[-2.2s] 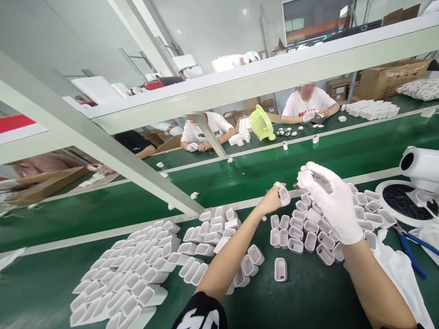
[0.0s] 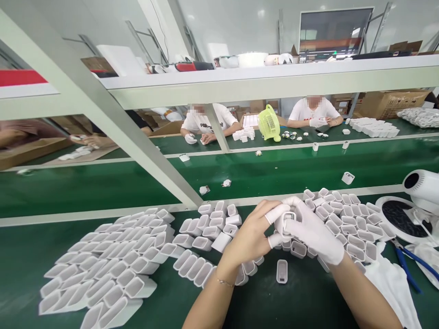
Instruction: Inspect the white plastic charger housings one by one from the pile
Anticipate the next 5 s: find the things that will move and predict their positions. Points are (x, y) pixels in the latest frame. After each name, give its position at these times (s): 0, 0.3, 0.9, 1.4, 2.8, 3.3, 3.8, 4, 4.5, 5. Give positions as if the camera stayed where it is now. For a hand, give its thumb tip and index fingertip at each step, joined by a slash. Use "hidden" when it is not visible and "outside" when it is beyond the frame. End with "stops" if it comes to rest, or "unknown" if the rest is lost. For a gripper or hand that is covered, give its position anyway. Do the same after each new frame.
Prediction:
white plastic charger housing: (285, 224) (273, 198) (276, 181) (357, 176) stops
white plastic charger housing: hidden hidden hidden hidden (312, 194) (313, 185) (357, 204) (333, 222) (316, 235) (315, 232)
white charger circuit insert: (226, 183) (226, 183) (226, 183) (254, 175) (390, 156) hidden (347, 213) (341, 225) (331, 236) (321, 231)
left hand: (289, 233)/(293, 210) (266, 192)/(272, 181) (282, 181)/(279, 177) (266, 173)/(265, 169) (313, 195)/(304, 192) (313, 190)/(312, 185) (334, 234)/(340, 189) (325, 243)/(321, 205) (309, 242)/(321, 213) (309, 239)/(314, 212)
right hand: (281, 224)/(283, 210) (335, 191)/(321, 170) (352, 192)/(337, 175) (346, 192)/(337, 174) (358, 170)/(359, 163) (361, 169)/(355, 164) (356, 239)/(370, 193) (346, 253)/(369, 209) (331, 265)/(353, 225) (315, 268)/(332, 218)

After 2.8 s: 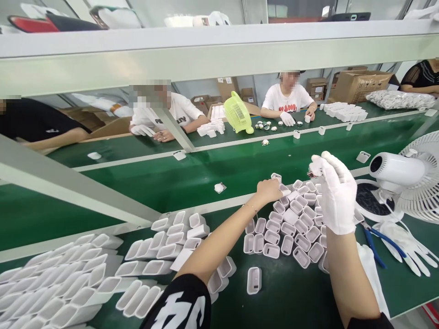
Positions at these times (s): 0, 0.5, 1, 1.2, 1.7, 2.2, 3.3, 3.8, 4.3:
white plastic charger housing: (284, 190) (284, 182) hidden hidden hidden hidden hidden (183, 197) (213, 191)
white charger circuit insert: hidden hidden (291, 238) (277, 264) (250, 300) (242, 284) hidden hidden hidden
white charger circuit insert: (219, 187) (219, 187) (219, 187) (219, 187) (219, 187) (219, 187) (219, 187) (267, 172) (290, 165)
left hand: (287, 190)/(278, 188) (286, 185)/(285, 180) (286, 255)/(274, 209) (274, 271)/(267, 222) (246, 281)/(259, 239) (250, 274)/(254, 236) (245, 258)/(253, 234) (216, 178)/(229, 183) (234, 191)/(239, 179)
right hand: (321, 163)/(323, 154) (323, 163)/(320, 155) (297, 281)/(307, 218) (284, 305)/(297, 255) unknown

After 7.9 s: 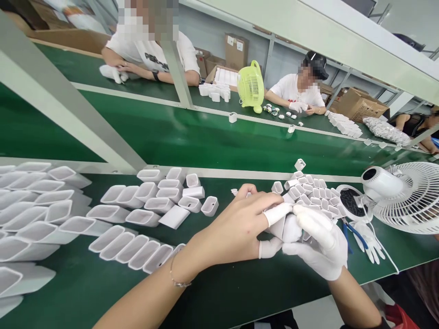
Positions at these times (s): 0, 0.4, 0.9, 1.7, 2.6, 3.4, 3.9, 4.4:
white plastic charger housing: (279, 226) (283, 229) (280, 228) (278, 228) (275, 228) (239, 193) (246, 198) (252, 208)
white charger circuit insert: (292, 229) (290, 226) (284, 228) (283, 226) hidden hidden hidden hidden
left hand: (282, 229)/(291, 213) (283, 230)/(291, 216) (276, 232)/(290, 216) (274, 235)/(290, 219) (279, 238)/(284, 217) (227, 177)/(246, 181) (232, 179)/(251, 189) (248, 188)/(254, 193)
right hand: (286, 252)/(303, 216) (283, 236)/(274, 203) (276, 245)/(276, 198) (272, 233)/(267, 202) unknown

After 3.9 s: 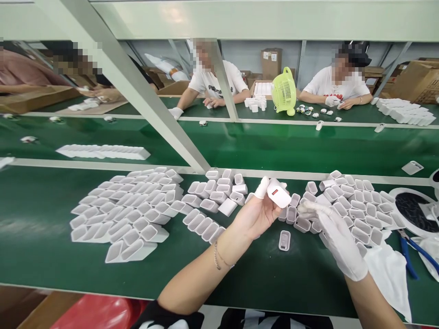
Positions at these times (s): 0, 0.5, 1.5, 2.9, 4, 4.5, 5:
white plastic charger housing: (279, 194) (282, 202) (304, 233) (301, 234) (293, 169) (361, 160) (361, 160)
bunch of white charger housings: (134, 153) (134, 153) (134, 153) (134, 153) (134, 153) (134, 153) (223, 152)
left hand: (267, 177)/(282, 185) (278, 184)/(285, 189) (307, 242)/(318, 216) (303, 247)/(316, 214) (282, 160)/(285, 165) (273, 153)/(270, 144) (222, 151)/(215, 147)
right hand: (319, 213)/(305, 204) (316, 214)/(305, 205) (303, 234)/(300, 209) (318, 245)/(317, 221) (314, 234)/(301, 230) (307, 235)/(296, 224) (305, 233)/(296, 223)

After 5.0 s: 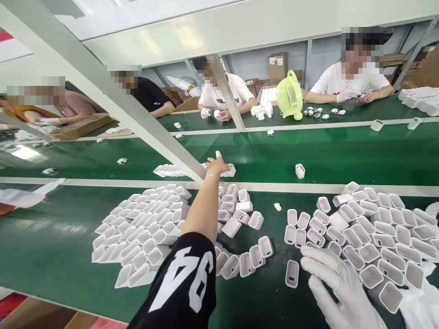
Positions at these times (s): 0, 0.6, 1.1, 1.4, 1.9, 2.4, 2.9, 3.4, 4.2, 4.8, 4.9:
bunch of white charger housings: (224, 170) (232, 170) (239, 171) (249, 174) (273, 205) (267, 219) (257, 212) stops
bunch of white charger housings: (180, 171) (180, 171) (180, 171) (180, 171) (180, 171) (180, 171) (238, 170) (244, 170) (300, 200) (311, 211) (306, 207)
left hand: (228, 164)/(222, 159) (236, 165)/(223, 160) (250, 170)/(231, 160) (252, 169)/(239, 160) (267, 192)/(261, 179) (256, 197)/(252, 188) (241, 166)/(231, 159) (252, 166)/(234, 159) (299, 190)/(294, 170) (309, 197)/(303, 185) (300, 186)/(294, 178)
right hand: (315, 279)/(304, 263) (317, 278)/(306, 260) (317, 282)/(306, 261) (322, 280)/(307, 266) (322, 285)/(308, 272) (312, 286)/(299, 272) (310, 277)/(299, 256) (306, 275)/(298, 252) (306, 272)/(293, 251) stops

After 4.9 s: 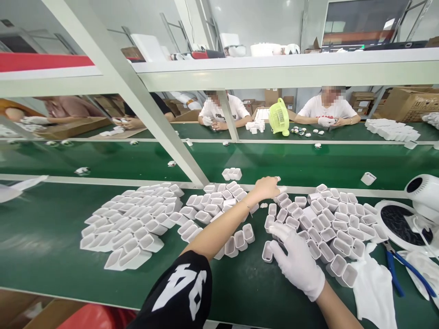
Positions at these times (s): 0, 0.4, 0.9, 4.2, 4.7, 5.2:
bunch of white charger housings: (232, 174) (239, 173) (249, 173) hidden hidden hidden
white charger circuit insert: (171, 164) (171, 164) (171, 164) (171, 164) (171, 164) (208, 153)
left hand: (280, 186)/(276, 180) (242, 170)/(236, 167) (250, 174)/(246, 170) unknown
right hand: (276, 242)/(266, 228) (274, 242)/(266, 226) (275, 241)/(265, 230) (245, 293)/(242, 275) (221, 171)/(224, 169) (224, 164)/(227, 161)

